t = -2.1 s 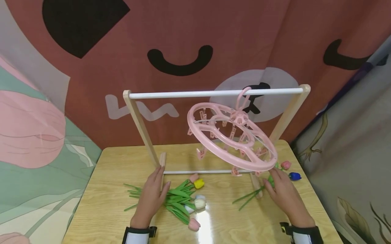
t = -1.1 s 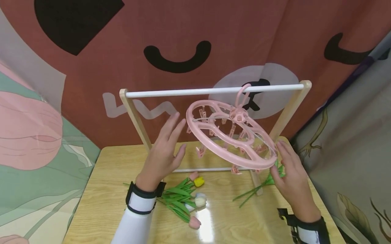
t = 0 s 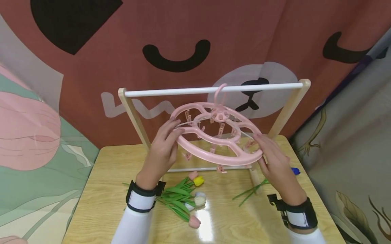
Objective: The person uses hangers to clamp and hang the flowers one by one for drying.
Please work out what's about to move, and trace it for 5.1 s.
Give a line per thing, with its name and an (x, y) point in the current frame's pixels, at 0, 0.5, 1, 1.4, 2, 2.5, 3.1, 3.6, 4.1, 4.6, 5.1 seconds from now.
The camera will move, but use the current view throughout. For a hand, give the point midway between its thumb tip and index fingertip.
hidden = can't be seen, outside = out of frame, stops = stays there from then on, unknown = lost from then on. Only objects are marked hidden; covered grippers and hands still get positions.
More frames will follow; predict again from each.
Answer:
pink round clip hanger: (218, 132) (211, 131) (210, 133) stops
left hand: (181, 133) (176, 137) (176, 140) (173, 139) (159, 150) (144, 169) (145, 179) (148, 189) (146, 194) (145, 193) (150, 191)
right hand: (256, 145) (252, 139) (252, 138) (256, 143) (262, 159) (257, 166) (250, 168) (240, 169) (229, 173) (222, 178) (206, 179)

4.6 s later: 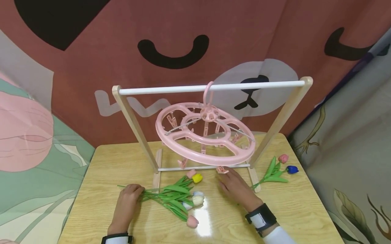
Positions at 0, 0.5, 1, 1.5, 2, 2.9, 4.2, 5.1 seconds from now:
yellow tulip: (172, 187) (171, 186) (171, 188) (174, 185) (171, 178) (168, 177) (171, 174) (170, 169)
left hand: (142, 193) (147, 191) (153, 190) (159, 187) (173, 186) (182, 178) (184, 179) (183, 175)
right hand: (220, 177) (205, 178) (200, 185) (205, 184) (201, 183) (192, 185) (183, 160) (184, 161)

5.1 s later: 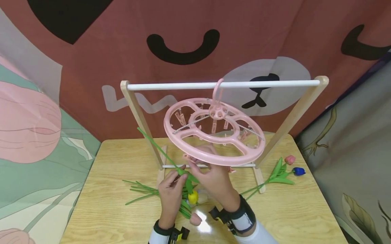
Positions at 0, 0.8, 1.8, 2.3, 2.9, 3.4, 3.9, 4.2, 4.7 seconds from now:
yellow tulip: (176, 167) (178, 163) (180, 162) (179, 160) (186, 162) stops
left hand: (188, 173) (190, 169) (192, 167) (190, 165) (188, 167) (174, 174) (160, 188) (159, 193) (158, 193)
right hand: (190, 159) (195, 160) (194, 160) (195, 170) (218, 172) (237, 170) (244, 172) (247, 174) (246, 176)

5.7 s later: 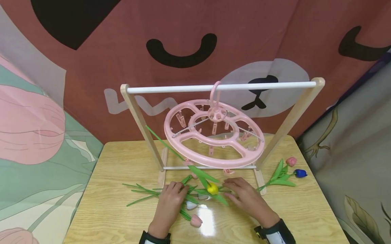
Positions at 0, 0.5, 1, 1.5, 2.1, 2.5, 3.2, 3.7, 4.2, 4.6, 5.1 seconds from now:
cream white tulip: (199, 192) (205, 194) (217, 192) (216, 194) (211, 186) (200, 180) (197, 173) (198, 173) (197, 176) stops
left hand: (188, 190) (192, 193) (182, 194) (181, 193) (202, 194) (212, 186) (208, 181) (206, 179) (208, 180) stops
right hand: (225, 190) (229, 195) (243, 194) (245, 196) (235, 191) (226, 190) (231, 176) (226, 167) (220, 171) (216, 172) (212, 173)

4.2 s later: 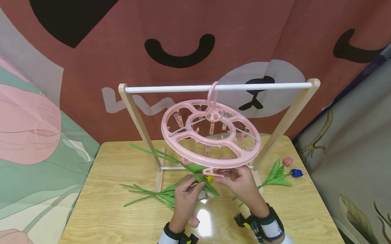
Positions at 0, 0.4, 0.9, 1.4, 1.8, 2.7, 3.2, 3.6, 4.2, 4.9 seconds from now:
cream white tulip: (195, 175) (195, 176) (193, 176) (195, 176) (198, 177) (210, 176) stops
left hand: (206, 180) (207, 180) (208, 179) (208, 177) (207, 176) (203, 179) (199, 180) (183, 184) (165, 192) (160, 196)
right hand: (217, 171) (214, 171) (209, 172) (208, 170) (211, 171) (228, 180) (241, 177) (240, 178) (246, 177) (250, 181)

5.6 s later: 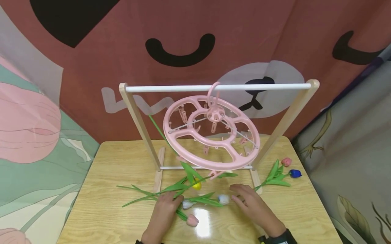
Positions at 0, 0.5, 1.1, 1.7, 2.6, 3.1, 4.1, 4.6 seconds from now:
pale blue tulip: (191, 199) (202, 200) (206, 196) (204, 194) (199, 197) (202, 200) (214, 197) (215, 187)
left hand: (182, 202) (195, 202) (205, 205) (211, 198) (210, 200) (215, 203) (225, 202) (222, 190)
right hand: (232, 193) (226, 203) (230, 201) (227, 202) (248, 181) (244, 159) (238, 171) (233, 177)

